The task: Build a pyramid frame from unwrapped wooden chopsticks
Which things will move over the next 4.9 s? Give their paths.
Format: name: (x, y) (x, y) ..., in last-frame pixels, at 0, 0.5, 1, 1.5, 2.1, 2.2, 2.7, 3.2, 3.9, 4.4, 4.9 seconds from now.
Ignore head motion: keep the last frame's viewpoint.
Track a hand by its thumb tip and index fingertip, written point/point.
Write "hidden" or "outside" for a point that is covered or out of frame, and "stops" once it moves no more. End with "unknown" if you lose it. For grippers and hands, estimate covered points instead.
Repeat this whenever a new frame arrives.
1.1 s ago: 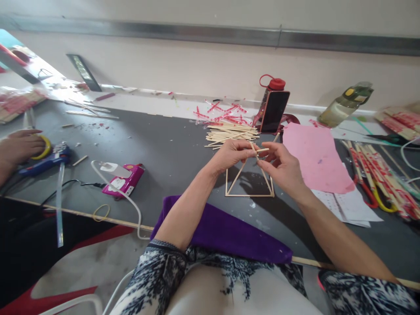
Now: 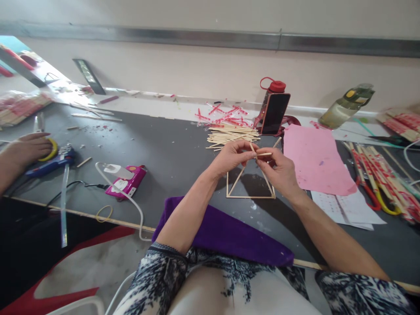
left hand: (258, 154)/(257, 152) (234, 150)/(230, 152) (241, 166)/(238, 171) (244, 177)/(244, 178) (243, 187)/(244, 188) (242, 188)/(243, 189) (240, 188)/(244, 188) (239, 189)/(241, 188) stops
right hand: (259, 161)/(257, 154) (260, 162)/(257, 155) (260, 162)/(257, 156) (259, 162)/(257, 156) (259, 162)/(257, 156) (259, 162)/(258, 154) (258, 163)/(262, 148) (280, 171)/(284, 157) (279, 199)/(277, 195) (278, 194)/(274, 190) (276, 192)/(272, 190)

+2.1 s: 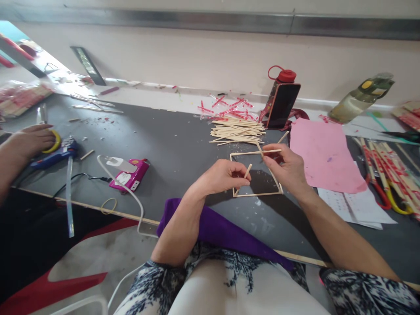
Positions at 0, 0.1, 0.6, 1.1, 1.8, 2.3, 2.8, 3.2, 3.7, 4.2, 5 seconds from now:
left hand: (248, 183)/(249, 184) (247, 183)/(248, 184) (245, 183)/(249, 183) (244, 185)/(246, 184) (240, 188)/(243, 187) (241, 187)/(243, 187) (241, 186)/(244, 186) (240, 188)/(243, 188) (238, 189)/(241, 191) stops
right hand: (266, 157)/(264, 150) (265, 157)/(265, 148) (264, 158)/(269, 142) (287, 167)/(293, 152) (284, 195)/(282, 191) (283, 191)/(279, 186) stops

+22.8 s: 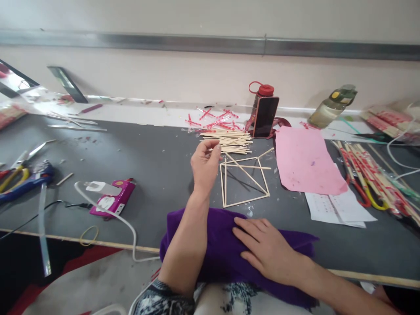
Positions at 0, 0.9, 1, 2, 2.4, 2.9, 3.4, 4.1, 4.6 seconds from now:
left hand: (219, 146)/(217, 143) (231, 174)/(226, 180) (232, 176)/(226, 182) (232, 181)/(229, 182) (233, 180)/(231, 182) (237, 183)/(235, 184) (239, 182)/(237, 179) (231, 171)/(228, 172) (227, 162)/(225, 165)
right hand: (245, 253)/(233, 233) (253, 213)/(246, 207) (250, 209)/(244, 203) (243, 199)/(244, 200) (243, 197)/(244, 199) (245, 199)/(245, 199) (286, 138)/(283, 140) (246, 124)/(245, 127) (272, 143)/(268, 146)

